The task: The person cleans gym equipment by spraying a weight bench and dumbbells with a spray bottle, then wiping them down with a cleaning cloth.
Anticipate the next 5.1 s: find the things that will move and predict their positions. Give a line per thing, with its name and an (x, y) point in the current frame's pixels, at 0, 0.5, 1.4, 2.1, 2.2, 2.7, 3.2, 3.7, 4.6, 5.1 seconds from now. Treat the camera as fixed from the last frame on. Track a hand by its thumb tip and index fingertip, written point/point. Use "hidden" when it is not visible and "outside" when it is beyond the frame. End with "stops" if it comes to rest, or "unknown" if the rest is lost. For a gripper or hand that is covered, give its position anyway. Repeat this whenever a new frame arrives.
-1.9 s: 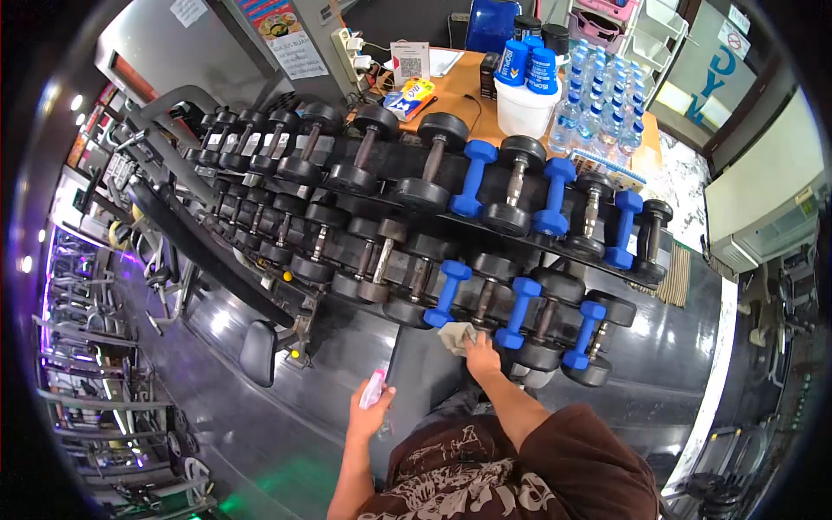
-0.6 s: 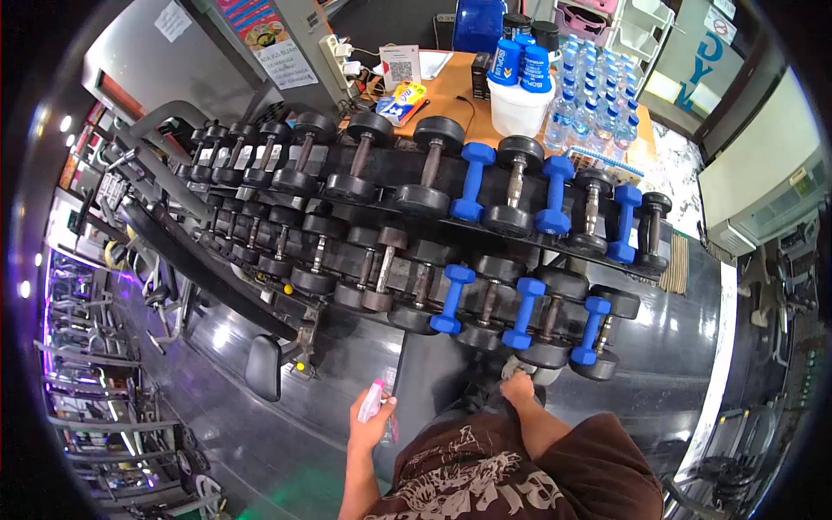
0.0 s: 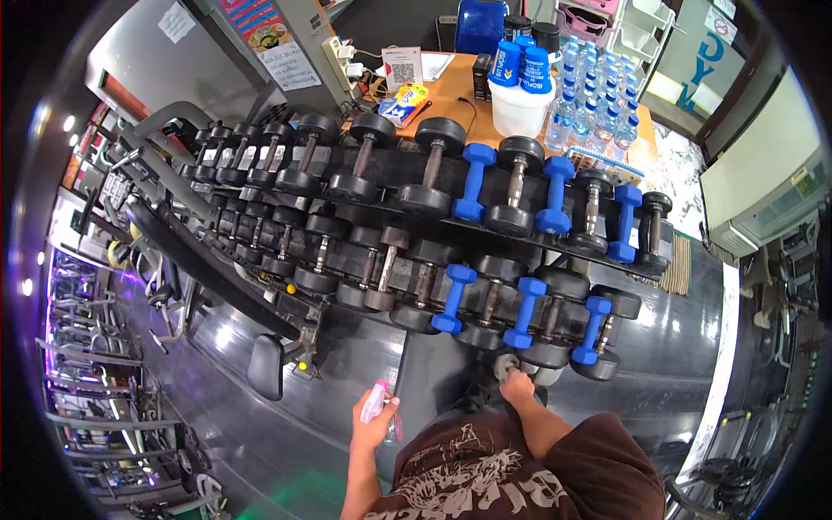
pink and clear spray bottle: (377, 406) (390, 404) (502, 383) (466, 301) (450, 310) (391, 350) (389, 337) (395, 321) (392, 352) (387, 358)
grey cleaning cloth: (506, 365) (473, 347) (549, 379) (540, 285) (502, 260) (517, 258) (503, 265) (485, 261) (475, 250) (483, 262)
left hand: (397, 400)/(390, 398) (410, 400)/(402, 396) (518, 370)/(509, 372) (487, 301)/(477, 301) (472, 310)/(463, 309) (408, 340)/(401, 341) (407, 327)/(401, 329) (415, 312)/(409, 312) (413, 343)/(406, 342) (406, 351)/(400, 350)
right hand: (504, 380)/(508, 367) (486, 367)/(486, 343) (566, 382)/(566, 372) (543, 306)/(543, 292) (517, 286)/(512, 271) (520, 272)/(518, 264) (516, 272)/(519, 269) (494, 278)/(493, 269) (489, 270)/(486, 254) (485, 271)/(484, 258)

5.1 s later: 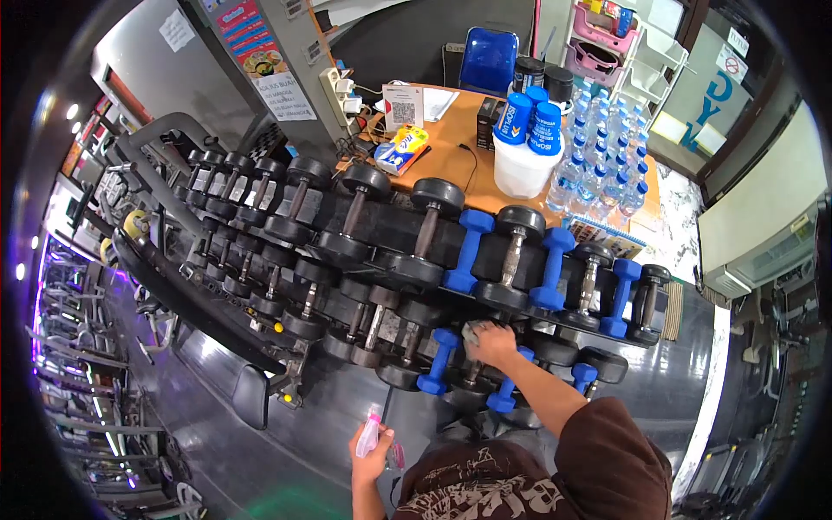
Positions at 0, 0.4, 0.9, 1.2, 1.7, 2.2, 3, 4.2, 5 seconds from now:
pink and clear spray bottle: (372, 435) (365, 435) (369, 435) (378, 439) (395, 466) (496, 476) (507, 512) outside outside
grey cleaning cloth: (472, 334) (483, 342) (486, 339) (453, 318) (469, 320) (533, 376) (514, 424) (539, 432) (519, 421)
left hand: (390, 431)/(384, 428) (383, 430)/(377, 429) (388, 431)/(381, 428) (399, 435)/(391, 433) (414, 456)/(407, 455) (514, 473)/(506, 473) (522, 504)/(515, 506) outside (510, 512)/(503, 513)
right hand: (473, 344)/(473, 329) (492, 359)/(493, 347) (487, 357)/(495, 344) (470, 331)/(469, 317) (481, 332)/(484, 317) (551, 381)/(548, 371) (533, 431)/(523, 423) (556, 436)/(555, 425) (527, 428)/(522, 418)

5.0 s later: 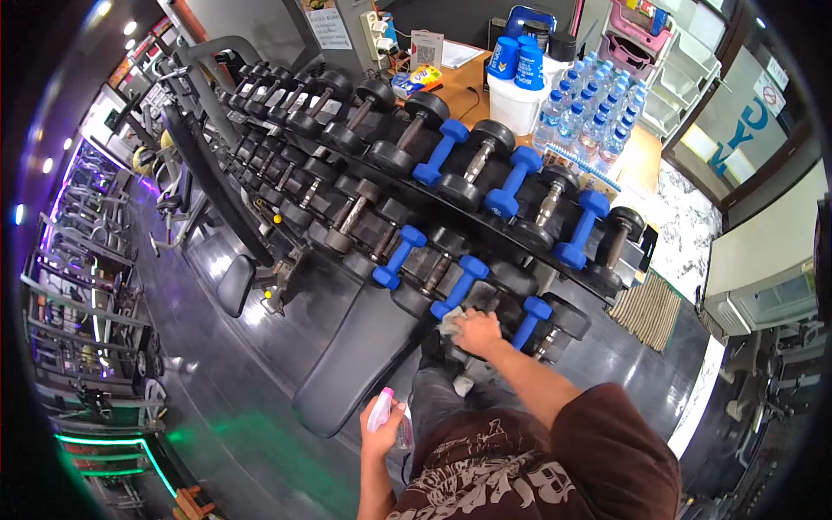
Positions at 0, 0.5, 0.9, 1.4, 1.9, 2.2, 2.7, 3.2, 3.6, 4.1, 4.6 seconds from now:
pink and clear spray bottle: (385, 412) (455, 336) (465, 304) (356, 291) (337, 276) (329, 278) (334, 277) (325, 272) (341, 271) (360, 294) (447, 360)
grey cleaning cloth: (452, 324) (494, 366) (537, 332) (522, 283) (500, 263) (480, 244) (514, 266) (511, 272) (505, 267) (488, 254) (564, 309)
left hand: (403, 405)/(397, 405) (476, 336)/(468, 335) (484, 308)/(474, 308) (374, 292)/(368, 290) (354, 275)/(349, 274) (347, 279)/(342, 277) (352, 281)/(348, 278) (343, 276)/(339, 271) (361, 277)/(357, 272) (379, 301)/(374, 295) (468, 368)/(462, 366)
right hand: (458, 333)/(457, 323) (510, 370)/(516, 360) (541, 342)/(548, 331) (527, 291)/(536, 289) (509, 283)/(514, 276) (490, 258)/(493, 252) (511, 267)/(515, 266) (517, 282)/(525, 273) (522, 286)/(519, 276) (501, 273)/(500, 263) (571, 316)/(575, 313)

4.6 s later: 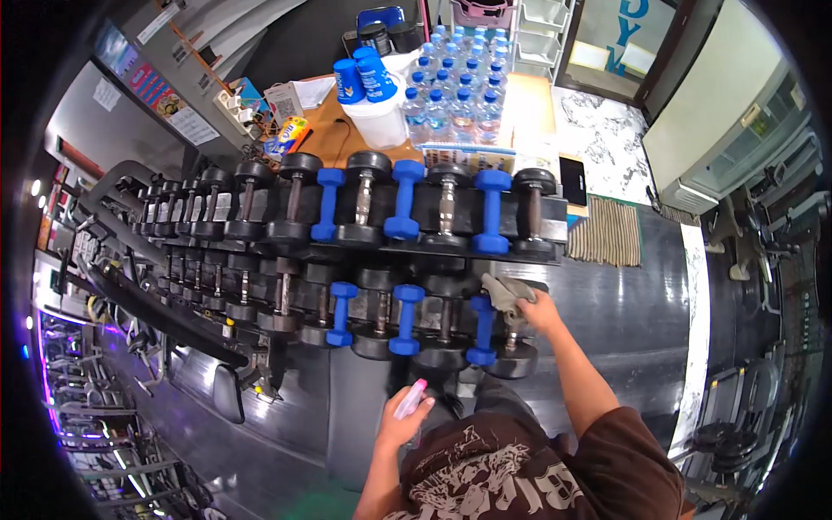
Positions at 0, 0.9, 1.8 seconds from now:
pink and clear spray bottle: (410, 402) (454, 430) (432, 444)
grey cleaning cloth: (507, 296) (491, 375) (563, 366)
left hand: (431, 401)/(426, 400) (473, 426)/(463, 428) (450, 434)/(443, 435)
right hand: (516, 300)/(521, 293) (515, 381)/(508, 377) (565, 376)/(557, 366)

